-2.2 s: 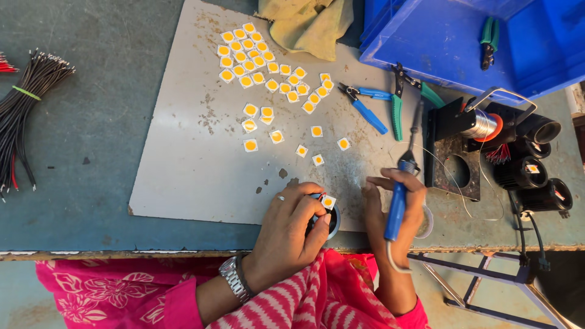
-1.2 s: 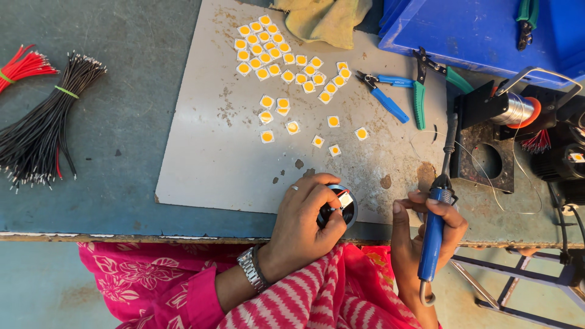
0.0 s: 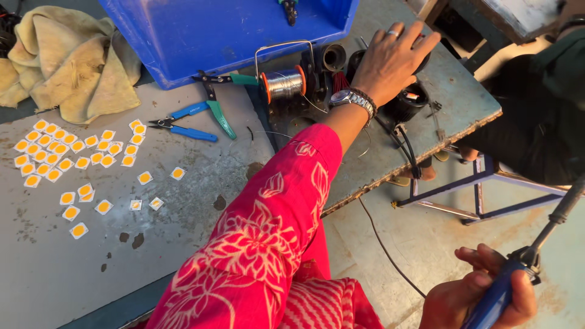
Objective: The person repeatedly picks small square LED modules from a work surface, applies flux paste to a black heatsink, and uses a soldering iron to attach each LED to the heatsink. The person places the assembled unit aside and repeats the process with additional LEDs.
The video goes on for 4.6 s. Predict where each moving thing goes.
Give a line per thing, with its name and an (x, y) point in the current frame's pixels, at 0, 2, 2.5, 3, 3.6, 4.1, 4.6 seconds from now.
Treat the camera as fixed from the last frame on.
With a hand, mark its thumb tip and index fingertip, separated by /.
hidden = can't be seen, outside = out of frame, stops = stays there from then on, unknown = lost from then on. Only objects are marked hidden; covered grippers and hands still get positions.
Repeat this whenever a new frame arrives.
blue soldering iron: (521, 267) hidden hidden (344, 197) (336, 217) hidden hidden
black heatsink with attached LED: (411, 57) hidden hidden (314, 44) hidden hidden hidden
black finned heatsink with cable: hidden hidden hidden outside outside outside (3, 265)

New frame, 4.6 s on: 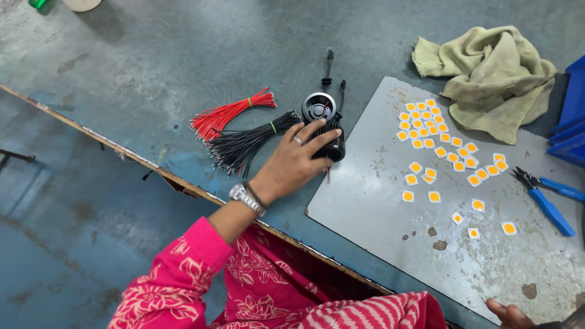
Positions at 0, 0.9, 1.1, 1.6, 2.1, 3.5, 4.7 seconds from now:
blue soldering iron: hidden hidden outside (510, 285) (504, 278) (532, 263) (512, 257)
black finned heatsink with cable: (327, 144) (334, 136) (344, 154) (391, 208) (387, 205) (400, 218) (411, 213)
blue cup of flux paste: outside outside outside outside outside (473, 255) (449, 244)
left hand: (324, 168)/(327, 164) (330, 161)/(332, 158) (356, 172)/(353, 165) (409, 230)/(416, 226) (402, 235)/(407, 229) (425, 255)/(421, 250) (428, 251)/(426, 240)

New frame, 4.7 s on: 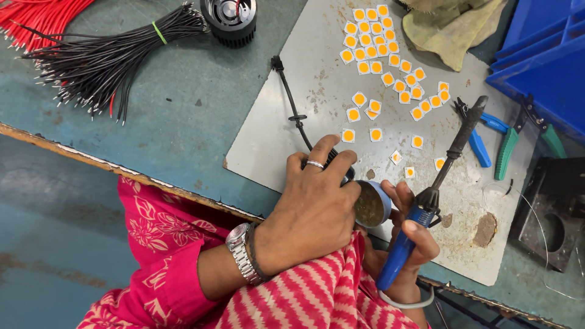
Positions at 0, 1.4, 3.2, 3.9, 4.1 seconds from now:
blue soldering iron: (424, 207) (423, 200) (420, 204) (476, 236) (526, 250)
black finned heatsink with cable: (335, 167) (328, 163) (327, 167) (325, 170) (328, 141)
blue cup of flux paste: (369, 204) (361, 202) (361, 209) (413, 220) (468, 229)
left hand: (349, 209)/(347, 195) (338, 204)/(343, 186) (343, 206)/(341, 198) (341, 211)/(339, 205) (346, 179)/(346, 174)
right hand: (354, 226)/(404, 226) (345, 225)/(408, 216) (346, 231)/(408, 220) (388, 235)/(462, 243) (439, 235)/(513, 247)

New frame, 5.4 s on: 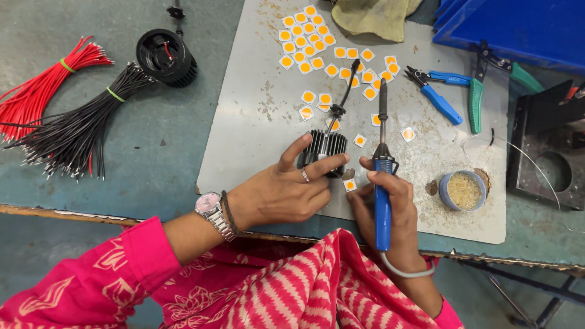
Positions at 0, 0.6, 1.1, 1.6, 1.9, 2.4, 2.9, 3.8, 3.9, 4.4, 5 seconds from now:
blue soldering iron: (383, 164) (370, 169) (471, 210) (443, 236) (434, 225) (436, 226) (420, 223) (453, 182) (425, 172) (387, 158) (416, 163)
black finned heatsink with cable: (324, 154) (323, 155) (325, 154) (331, 152) (334, 150) (336, 149) (336, 148) (330, 146) (327, 147) (327, 145) (332, 146)
small square yellow LED module: (350, 185) (338, 188) (337, 186) (337, 186) (337, 186) (337, 186) (337, 186) (337, 186) (337, 186) (334, 191) (337, 196)
left hand: (317, 189)/(308, 194) (322, 190)/(320, 193) (322, 193)/(316, 194) (324, 193)/(316, 193) (328, 192)/(317, 191) (329, 189)/(316, 190) (328, 187)/(317, 188) (327, 187)/(323, 184) (328, 188)/(330, 185) (329, 186)/(329, 184) (330, 191)/(333, 188)
right hand: (353, 195)/(376, 175) (342, 194)/(362, 177) (472, 239)/(492, 210) (439, 227)/(438, 223) (424, 215)/(425, 213) (421, 215)/(424, 210) (411, 212)/(413, 206) (436, 200)/(450, 178) (390, 193)/(416, 177) (344, 192)/(375, 168) (356, 184)/(398, 168)

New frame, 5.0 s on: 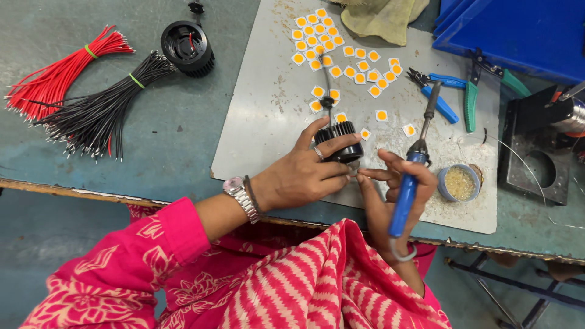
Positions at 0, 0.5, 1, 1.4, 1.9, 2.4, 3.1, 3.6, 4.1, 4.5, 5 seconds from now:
blue soldering iron: (416, 160) (378, 176) (370, 173) (360, 166) (359, 167) (361, 162) (362, 159) (362, 159) (361, 160) (366, 161) (357, 159)
black finned heatsink with cable: (338, 143) (338, 143) (329, 146) (323, 146) (320, 151) (322, 151) (319, 150) (314, 149) stops
small square yellow LED module: (344, 187) (347, 190) (337, 189) (330, 182) stops
left hand: (336, 184)/(339, 182) (330, 189)/(331, 184) (317, 194)/(318, 190) (313, 194)/(321, 186) (311, 192)/(318, 184) (318, 194)/(319, 183) (316, 192)/(311, 185) (308, 193)/(309, 190) (304, 199)/(309, 189) (302, 197)/(304, 189) (299, 200)/(305, 191)
right hand: (359, 179)/(400, 164) (351, 199)/(368, 186) (340, 195)/(359, 183) (326, 191)/(345, 175) (330, 192)/(347, 172) (326, 189)/(351, 166) (325, 189)/(352, 165) (328, 189)/(353, 165) (328, 188)/(353, 166) (326, 189)/(356, 167) (324, 190)/(349, 164)

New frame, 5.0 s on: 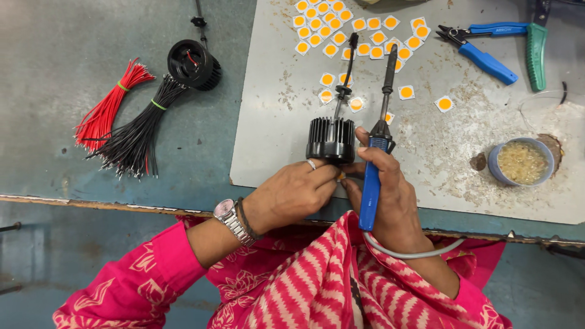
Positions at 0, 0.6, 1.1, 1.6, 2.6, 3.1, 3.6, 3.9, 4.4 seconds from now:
blue soldering iron: (378, 144) (394, 151) (529, 216) (433, 220) (415, 214) (427, 213) (418, 214) (419, 220) (442, 210)
right hand: (347, 182)/(365, 153) (361, 182)/(383, 159) (540, 244)/(527, 211) (414, 214)/(414, 201) (385, 209)/(388, 200) (403, 208)/(405, 198) (391, 209)/(394, 200) (393, 212)/(394, 203) (422, 201)/(422, 191)

